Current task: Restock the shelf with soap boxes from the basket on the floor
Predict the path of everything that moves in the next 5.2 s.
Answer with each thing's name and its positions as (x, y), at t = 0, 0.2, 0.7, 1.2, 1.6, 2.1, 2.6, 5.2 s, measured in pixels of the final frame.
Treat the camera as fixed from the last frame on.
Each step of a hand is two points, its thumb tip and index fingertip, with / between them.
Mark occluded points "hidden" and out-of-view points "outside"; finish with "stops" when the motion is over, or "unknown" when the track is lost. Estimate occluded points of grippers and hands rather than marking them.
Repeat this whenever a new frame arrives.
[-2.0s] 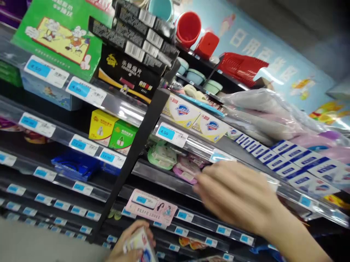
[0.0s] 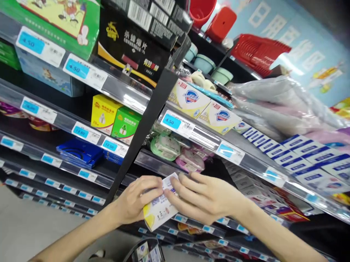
white and yellow Safeguard soap box: (162, 203) (204, 160) (215, 107) (205, 105) (200, 105) (196, 103) (194, 101) hidden
left hand: (157, 203)/(164, 191) (160, 164)/(170, 150) (166, 125)/(189, 108) (167, 123)/(181, 116) (171, 133)/(182, 128) (169, 128)/(184, 124) (165, 131)/(179, 124) outside
right hand: (176, 204)/(167, 191) (224, 159)/(214, 141) (219, 110)/(210, 94) (210, 107)/(202, 94) (202, 107)/(207, 97) (195, 106)/(209, 100) (201, 108)/(213, 109) outside

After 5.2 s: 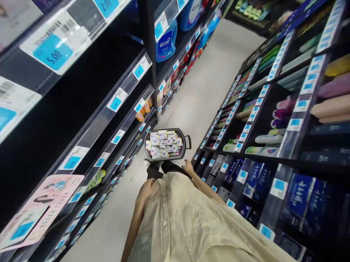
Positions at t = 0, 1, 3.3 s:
left hand: (153, 183)/(157, 183) (175, 189)/(178, 189) (124, 211)/(129, 202)
right hand: (184, 167)/(184, 162) (163, 140)/(161, 131) (139, 206)/(138, 202)

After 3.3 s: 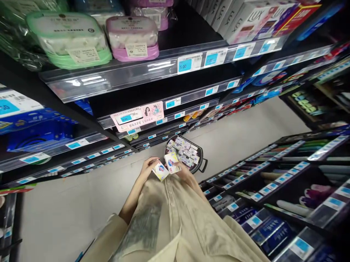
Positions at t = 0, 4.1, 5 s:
white and yellow Safeguard soap box: (160, 171) (130, 170) (130, 181)
left hand: (160, 161)/(159, 160) (117, 160)/(122, 162) (104, 175)/(117, 170)
right hand: (172, 165)/(169, 163) (174, 172)/(160, 160) (175, 173)/(161, 165)

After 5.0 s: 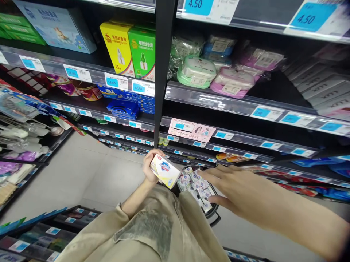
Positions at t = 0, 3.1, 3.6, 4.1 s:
white and yellow Safeguard soap box: (165, 171) outside hidden hidden
right hand: (209, 192)/(199, 177) outside (337, 163)/(296, 145) outside

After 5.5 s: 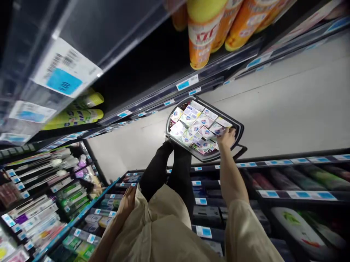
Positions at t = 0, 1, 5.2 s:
right hand: (219, 135)/(222, 128) (194, 148)/(200, 141) unknown

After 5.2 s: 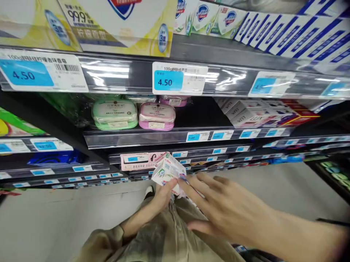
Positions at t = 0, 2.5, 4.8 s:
white and pink Safeguard soap box: (178, 182) (167, 177) hidden
left hand: (177, 175)/(176, 161) (167, 182)/(165, 165) (194, 217)/(202, 220)
right hand: (187, 215)/(176, 182) outside unknown

